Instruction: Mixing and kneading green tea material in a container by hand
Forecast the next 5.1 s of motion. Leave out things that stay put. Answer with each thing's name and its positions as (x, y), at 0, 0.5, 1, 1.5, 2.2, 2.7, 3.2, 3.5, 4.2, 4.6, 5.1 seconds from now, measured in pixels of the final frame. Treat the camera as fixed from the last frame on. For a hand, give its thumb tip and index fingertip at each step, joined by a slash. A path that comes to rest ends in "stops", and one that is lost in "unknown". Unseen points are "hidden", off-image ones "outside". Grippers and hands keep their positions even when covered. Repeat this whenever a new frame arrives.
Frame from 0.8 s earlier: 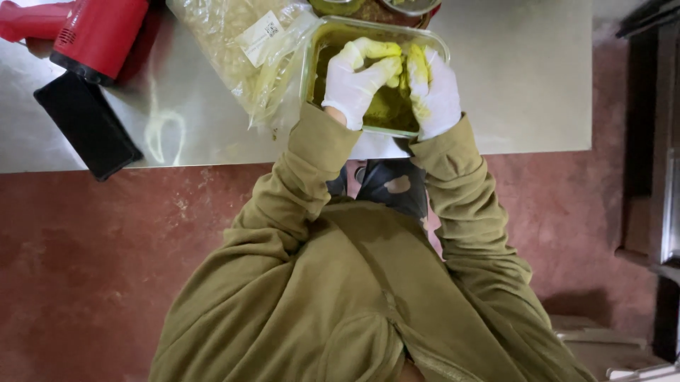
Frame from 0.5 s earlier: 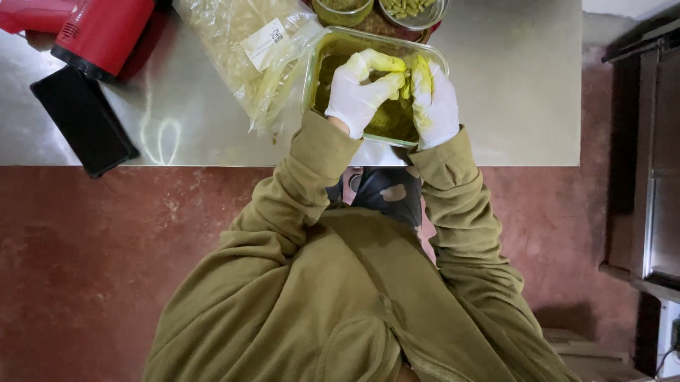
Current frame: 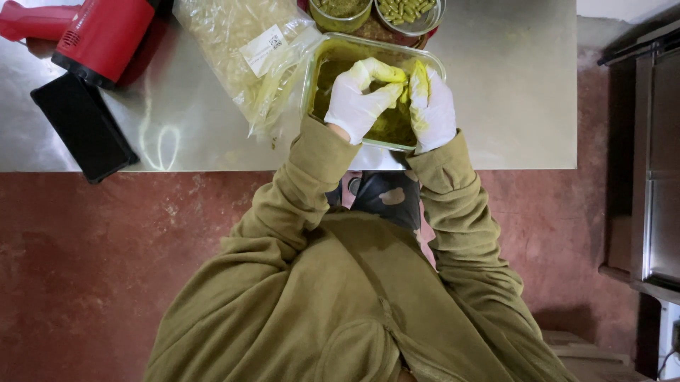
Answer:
left hand: (399, 88)/(399, 77) (397, 86)/(395, 77) (393, 82)/(393, 73) (394, 81)/(392, 72) (394, 84)/(392, 74) (392, 88)/(395, 75) (390, 88)/(395, 77) (393, 89)/(396, 52) (385, 96)/(400, 58) (385, 97)/(397, 68) (387, 94)/(403, 67)
right hand: (417, 75)/(409, 69) (414, 78)/(409, 72) (411, 79)/(405, 76) (414, 74)/(404, 71) (412, 78)/(409, 68) (411, 78)/(407, 67) (403, 87)/(397, 73) (406, 76)/(404, 61) (397, 91)/(389, 79) (394, 94)/(390, 75) (396, 91)/(394, 73)

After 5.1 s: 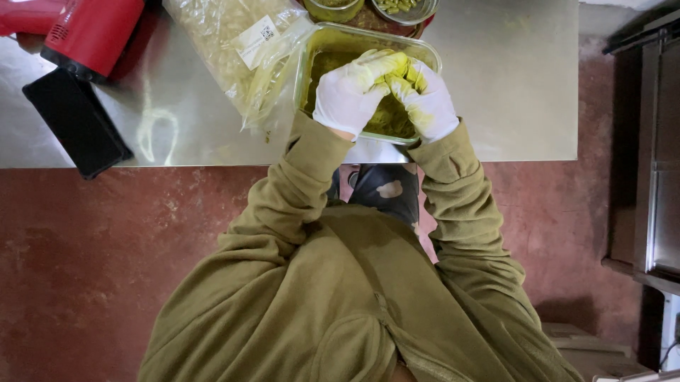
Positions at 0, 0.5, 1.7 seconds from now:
right hand: (391, 80)/(388, 61) (387, 83)/(385, 76) (406, 75)/(400, 58)

